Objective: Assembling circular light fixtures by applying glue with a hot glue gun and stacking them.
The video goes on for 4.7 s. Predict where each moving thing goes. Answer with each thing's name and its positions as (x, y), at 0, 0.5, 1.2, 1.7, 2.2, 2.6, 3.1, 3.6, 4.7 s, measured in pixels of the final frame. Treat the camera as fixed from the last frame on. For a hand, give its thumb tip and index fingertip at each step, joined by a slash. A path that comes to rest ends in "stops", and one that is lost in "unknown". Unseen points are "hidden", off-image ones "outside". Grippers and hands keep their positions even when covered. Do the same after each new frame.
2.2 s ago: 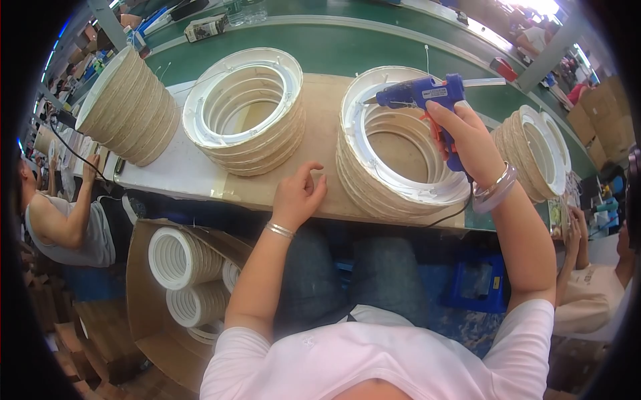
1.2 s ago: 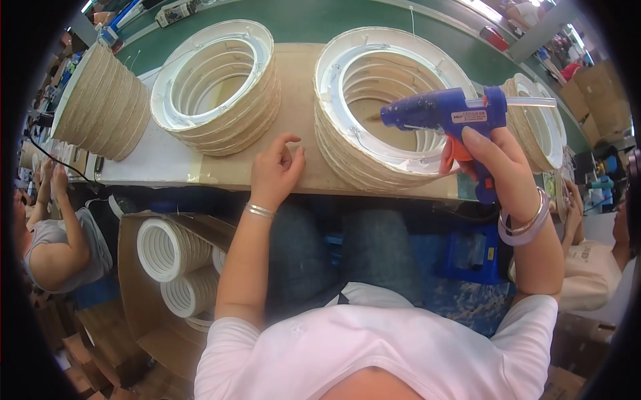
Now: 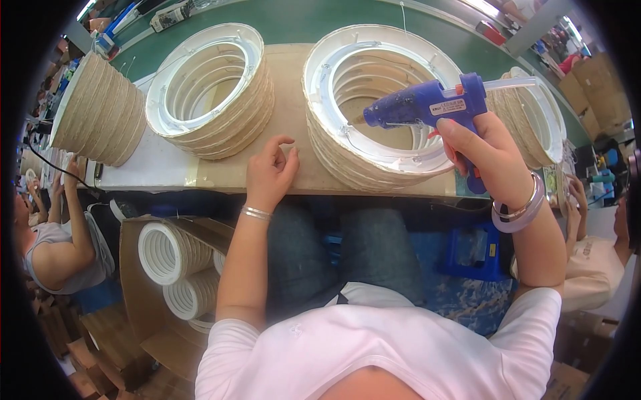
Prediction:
blue hot glue gun: (439, 106) (465, 103) (502, 156) (504, 157) (504, 152) (539, 131) (523, 123) (525, 122) (517, 76)
right hand: (445, 122)/(438, 137) (473, 128)/(459, 126) (508, 175)/(497, 167) (510, 175)/(498, 171) (511, 169)/(505, 175) (547, 150)/(529, 152) (527, 136)/(521, 151) (529, 134)/(525, 152) (521, 90)/(509, 103)

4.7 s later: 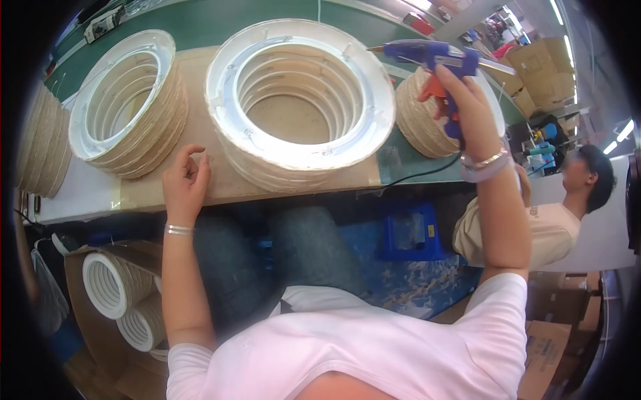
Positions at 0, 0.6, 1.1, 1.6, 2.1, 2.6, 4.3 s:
blue hot glue gun: (439, 57) (411, 54) (414, 54) (414, 53) (417, 44) (367, 19) (358, 24)
right hand: (443, 71)/(429, 85) (412, 64)/(413, 90) (414, 66)/(419, 90) (414, 66)/(421, 91) (428, 58)/(415, 71) (369, 31)/(358, 51) (357, 37)/(369, 64)

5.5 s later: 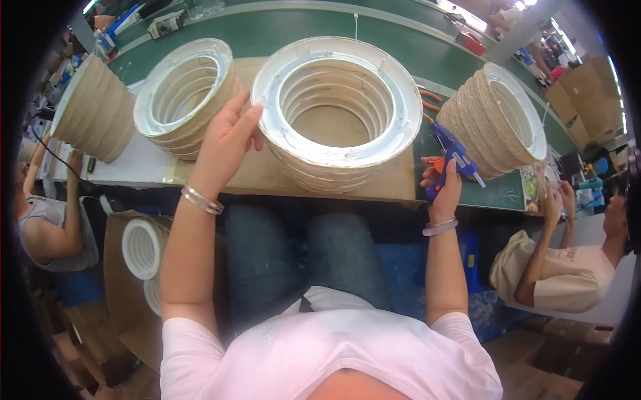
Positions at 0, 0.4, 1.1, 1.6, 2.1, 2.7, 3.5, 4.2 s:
blue hot glue gun: (453, 155) (453, 154) (452, 152) (452, 152) (458, 157) (421, 91) (338, 82) (346, 81)
white ring light fixture with woven rim: (337, 102) (297, 51) (175, 78) (180, 76) (179, 84) stops
left hand: (257, 107)/(259, 93) (193, 78)/(209, 68) (133, 120)/(142, 120) (144, 118)/(148, 116) (174, 146)/(164, 136) (262, 133)/(258, 125) (267, 142)/(264, 131) unknown
right hand: (455, 160)/(434, 158) (455, 162)/(437, 156) (455, 160)/(437, 155) (456, 159)/(437, 157) (453, 162)/(438, 160) (434, 106)/(408, 114) (342, 93)/(346, 112) (351, 94)/(359, 118)

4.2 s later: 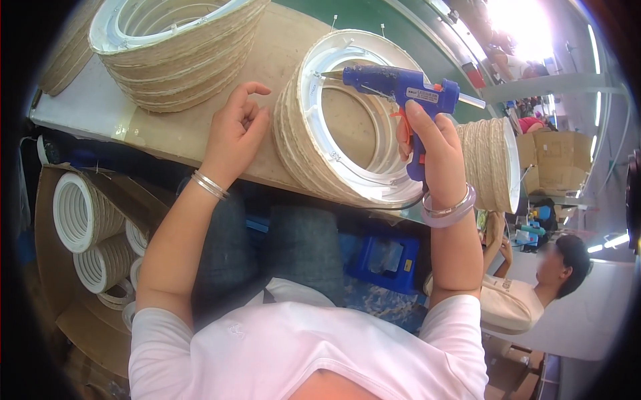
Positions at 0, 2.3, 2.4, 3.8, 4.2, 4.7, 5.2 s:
blue hot glue gun: (411, 88) (432, 77) (432, 77) (436, 182) stops
right hand: (412, 106)/(404, 133) (432, 87)/(423, 115) (430, 87)/(423, 116) (436, 192)/(418, 184) stops

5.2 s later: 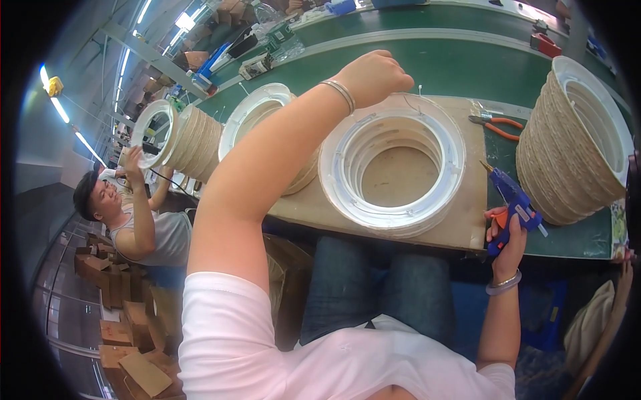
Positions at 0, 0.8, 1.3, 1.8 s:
blue hot glue gun: (513, 198) (515, 196) (537, 172) (468, 107)
thin white wire with connector: (408, 100) (398, 88) (391, 84) (391, 84)
left hand: (394, 87)/(398, 89) (394, 109)/(416, 113) (305, 146)/(305, 136) (327, 180)/(321, 168)
right hand: (517, 213)/(498, 211) (518, 210)/(500, 208) (535, 183)/(520, 179) (469, 123)/(473, 134)

